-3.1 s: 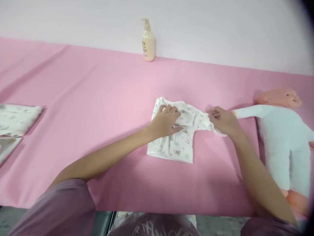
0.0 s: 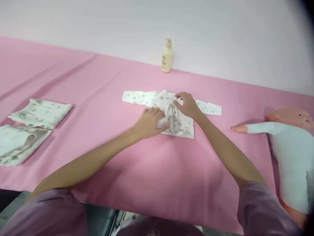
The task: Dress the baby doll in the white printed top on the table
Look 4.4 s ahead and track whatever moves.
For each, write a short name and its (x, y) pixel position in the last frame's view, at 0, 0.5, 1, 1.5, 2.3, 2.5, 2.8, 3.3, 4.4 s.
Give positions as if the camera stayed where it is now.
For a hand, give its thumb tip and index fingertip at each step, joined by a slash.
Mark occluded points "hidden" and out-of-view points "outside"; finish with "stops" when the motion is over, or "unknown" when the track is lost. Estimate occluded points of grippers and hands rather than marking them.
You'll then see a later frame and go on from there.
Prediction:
left hand: (168, 124)/(163, 118) (166, 126)/(165, 128) (130, 112)/(131, 121) (131, 118)/(125, 114) (131, 97)/(127, 94) (130, 94)/(125, 92) (132, 96)/(128, 92) (128, 92)/(124, 90) (189, 93)/(184, 97)
right hand: (175, 101)/(174, 98) (166, 95)/(171, 96) (155, 86)/(154, 85) (157, 99)/(158, 91) (154, 101)/(158, 91) (154, 101)/(158, 92) (153, 101)/(158, 92) (156, 100)/(158, 90) (202, 126)/(206, 128)

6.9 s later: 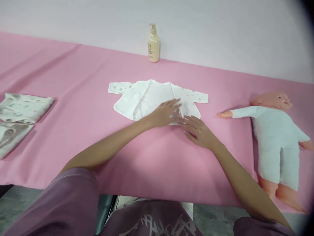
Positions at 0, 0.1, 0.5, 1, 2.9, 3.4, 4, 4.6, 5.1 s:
white printed baby top: (158, 100) (158, 101) (159, 103) (159, 103) (156, 106) stops
baby doll with white body: (275, 133) (275, 133) (275, 133) (275, 133) (275, 133) (271, 131) (191, 111) (169, 100) (167, 100)
left hand: (179, 116)/(183, 105) (171, 135)/(176, 123) (148, 123)/(152, 118) (141, 117)/(136, 120) (237, 125)/(239, 119) (235, 108)/(236, 108) (166, 90)/(164, 81) (145, 89)/(139, 86) (150, 90)/(145, 86)

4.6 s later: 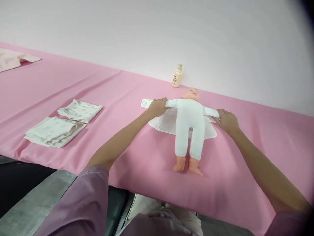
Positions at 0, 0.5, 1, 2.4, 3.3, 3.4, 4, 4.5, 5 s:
left hand: (171, 106)/(166, 103) (175, 108)/(170, 104) (170, 88)/(166, 99) (163, 102)/(160, 105) (162, 101)/(160, 104) (162, 101)/(160, 104) (164, 99)/(161, 102) (165, 102)/(162, 104) (165, 102)/(162, 104)
right hand: (212, 116)/(216, 114) (212, 119)/(218, 111) (168, 105)/(167, 98) (171, 106)/(169, 105) (168, 109)/(167, 103) (167, 109)/(167, 103) (165, 109)/(167, 103) (178, 103)/(177, 100) (203, 116)/(203, 108)

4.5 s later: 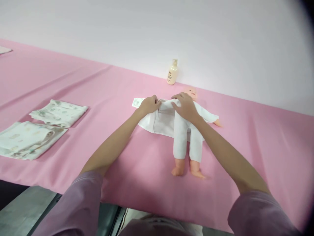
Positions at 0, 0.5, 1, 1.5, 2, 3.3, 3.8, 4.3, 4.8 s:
white printed baby top: (167, 121) (168, 121) (171, 124) (180, 127) (186, 129) (183, 129) (184, 127) stops
baby doll with white body: (189, 121) (187, 118) (178, 115) (168, 115) (169, 118) (168, 118) (168, 118) (167, 118) (165, 117)
left hand: (159, 102)/(156, 104) (159, 102)/(156, 104) (160, 100)/(158, 102) (161, 96)/(157, 100) (161, 99)/(157, 102) (201, 109)/(202, 105) (200, 108)/(206, 101) (196, 112)/(196, 109) (190, 112)/(190, 105)
right hand: (173, 103)/(172, 100) (199, 117)/(199, 107) (195, 109)/(195, 103) (185, 107)/(186, 100) (189, 117)/(191, 109) (189, 116)/(190, 118) (202, 111)/(205, 114) (205, 109)/(208, 113) (197, 113)/(201, 115)

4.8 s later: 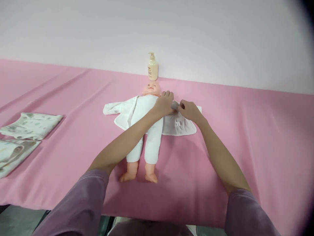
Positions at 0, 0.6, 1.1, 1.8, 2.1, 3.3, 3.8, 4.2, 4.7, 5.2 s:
white printed baby top: (170, 125) (170, 119) (170, 112) (170, 116) (169, 116) (172, 118) stops
left hand: (172, 107)/(172, 100) (167, 100)/(169, 103) (159, 99)/(162, 102) (122, 121)/(118, 121) (119, 111)/(119, 116) (128, 101)/(127, 102) (131, 96)/(128, 95) (131, 96)/(128, 96) (119, 109)/(117, 103) (145, 102)/(145, 97)
right hand: (179, 108)/(182, 109) (174, 121)/(179, 122) (167, 126)/(172, 128) (174, 129)/(182, 132) (178, 119)/(176, 117) (177, 106)/(179, 108) (170, 101)/(172, 102) (170, 99)/(174, 99) (182, 115)/(188, 115) (179, 125)/(187, 125)

